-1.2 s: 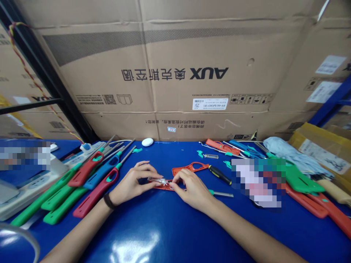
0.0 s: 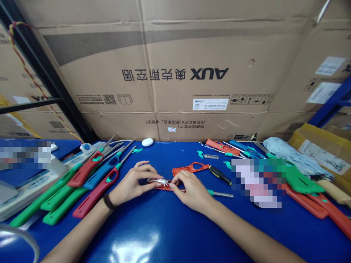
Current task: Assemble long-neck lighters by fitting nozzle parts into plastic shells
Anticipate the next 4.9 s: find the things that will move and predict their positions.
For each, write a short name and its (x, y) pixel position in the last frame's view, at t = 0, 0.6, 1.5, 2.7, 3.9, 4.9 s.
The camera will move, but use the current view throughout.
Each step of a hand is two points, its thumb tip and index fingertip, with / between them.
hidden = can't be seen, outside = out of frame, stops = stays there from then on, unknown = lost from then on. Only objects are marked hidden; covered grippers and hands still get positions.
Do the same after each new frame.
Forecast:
left hand: (159, 184)/(164, 180) (159, 186)/(164, 182) (160, 186)/(165, 182) (160, 187)/(165, 183) (162, 190)/(167, 186) (158, 184)/(164, 173)
right hand: (173, 185)/(174, 186) (172, 185)/(172, 188) (172, 185)/(172, 187) (171, 186)/(171, 188) (169, 190)/(167, 186) (170, 189)/(169, 188)

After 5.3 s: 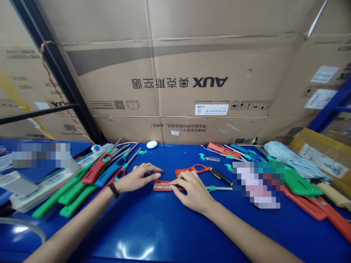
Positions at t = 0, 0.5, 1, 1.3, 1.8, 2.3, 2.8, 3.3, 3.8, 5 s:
green plastic trigger: (142, 152) (142, 152) (142, 152) (142, 152) (142, 152) (142, 152) (142, 152) (144, 152) (168, 173) (181, 186)
left hand: (159, 175)/(163, 170) (158, 194)/(163, 178) (163, 194)/(168, 185) (163, 193)/(167, 186) (163, 201)/(171, 181) (166, 210)/(176, 188) (182, 208)/(186, 192) (149, 156)/(150, 153) (170, 175)/(170, 173) (173, 194)/(174, 191)
right hand: (174, 186)/(171, 185) (167, 192)/(165, 186) (165, 190)/(168, 189) (166, 192)/(160, 188) (186, 172)/(176, 170) (202, 162)/(192, 166) (193, 168)/(187, 173) (194, 167)/(187, 174) (181, 176)/(179, 174) (187, 184)/(187, 188)

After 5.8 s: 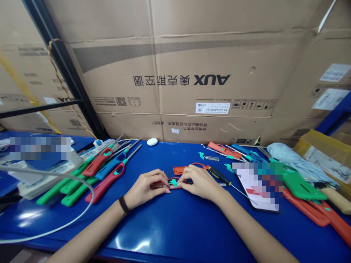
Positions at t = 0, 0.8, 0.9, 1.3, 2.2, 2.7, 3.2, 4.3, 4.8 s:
orange lighter body with metal nozzle: (174, 186) (174, 185) (174, 185) (174, 186) (171, 185) (173, 182) (171, 184) (185, 188) (185, 188)
clear lighter gas tank: (160, 187) hidden hidden hidden (160, 187) (162, 185) (162, 186) (169, 187) (169, 187)
green plastic trigger: (174, 182) (174, 182) (174, 181) (173, 182) (171, 183) (171, 181) hidden (186, 187) (186, 187)
orange lighter shell half: (183, 169) (183, 169) (183, 169) (183, 169) (183, 169) (183, 169) (183, 169) (171, 159) (178, 177)
left hand: (170, 191)/(170, 188) (169, 189)/(171, 191) (169, 189)/(172, 189) (169, 188)/(172, 189) (168, 188)/(173, 177) (171, 187)/(175, 176) (171, 188)/(175, 177) (164, 162)/(168, 160) (171, 178)/(177, 172)
right hand: (181, 184)/(179, 186) (181, 182)/(179, 184) (182, 183)/(179, 185) (182, 184)/(180, 189) (177, 192)/(175, 192) (179, 194)/(171, 185) (184, 190)/(170, 182) (198, 171)/(191, 160) (192, 185)/(187, 173)

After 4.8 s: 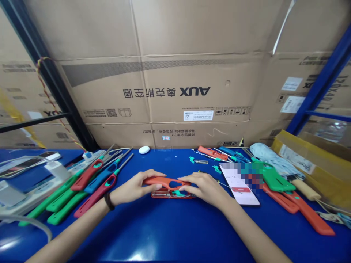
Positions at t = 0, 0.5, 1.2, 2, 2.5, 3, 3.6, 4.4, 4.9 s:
orange lighter shell half: (166, 182) (172, 189) (168, 173) (156, 166) stops
orange shell half with green switch: (209, 152) (209, 152) (209, 152) (208, 151) (198, 144) (169, 164) (169, 172) (171, 176) (173, 190)
left hand: (161, 184)/(167, 178) (169, 193)/(172, 184) (158, 183)/(165, 181) (152, 169)/(155, 166) (153, 169)/(157, 166) (158, 172)/(156, 157) (159, 172)/(156, 179) (164, 177)/(165, 170) (166, 197)/(166, 188)
right hand: (182, 189)/(177, 178) (188, 191)/(183, 183) (190, 180)/(187, 179) (212, 151)/(214, 147) (205, 146)/(204, 145) (180, 166)/(179, 168) (177, 177)/(175, 165) (183, 182)/(181, 178) (187, 194)/(182, 190)

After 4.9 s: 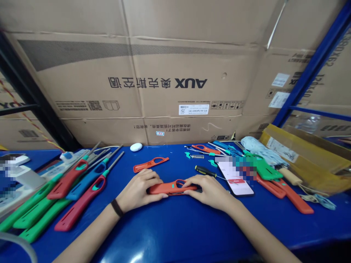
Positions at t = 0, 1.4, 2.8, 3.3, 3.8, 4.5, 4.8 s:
left hand: (165, 196)/(163, 186) (164, 188)/(162, 183) (164, 197)/(166, 182) stops
right hand: (186, 191)/(181, 187) (202, 191)/(194, 191) (190, 193)/(184, 193) (186, 196)/(184, 192) (187, 196)/(183, 195) (178, 193)/(175, 187) (177, 193)/(172, 189)

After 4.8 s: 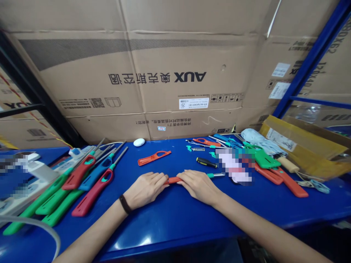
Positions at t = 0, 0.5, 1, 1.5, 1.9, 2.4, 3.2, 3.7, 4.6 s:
left hand: (169, 185)/(167, 182) (169, 186)/(172, 177) (170, 183)/(174, 174) (168, 182)/(172, 170) (166, 181)/(168, 169) (164, 182)/(167, 171) (160, 181)/(163, 171) stops
right hand: (180, 182)/(175, 179) (183, 183)/(182, 180) (183, 180)/(181, 178) (185, 177)/(183, 176) (187, 175)/(185, 173) (185, 177)/(183, 176) stops

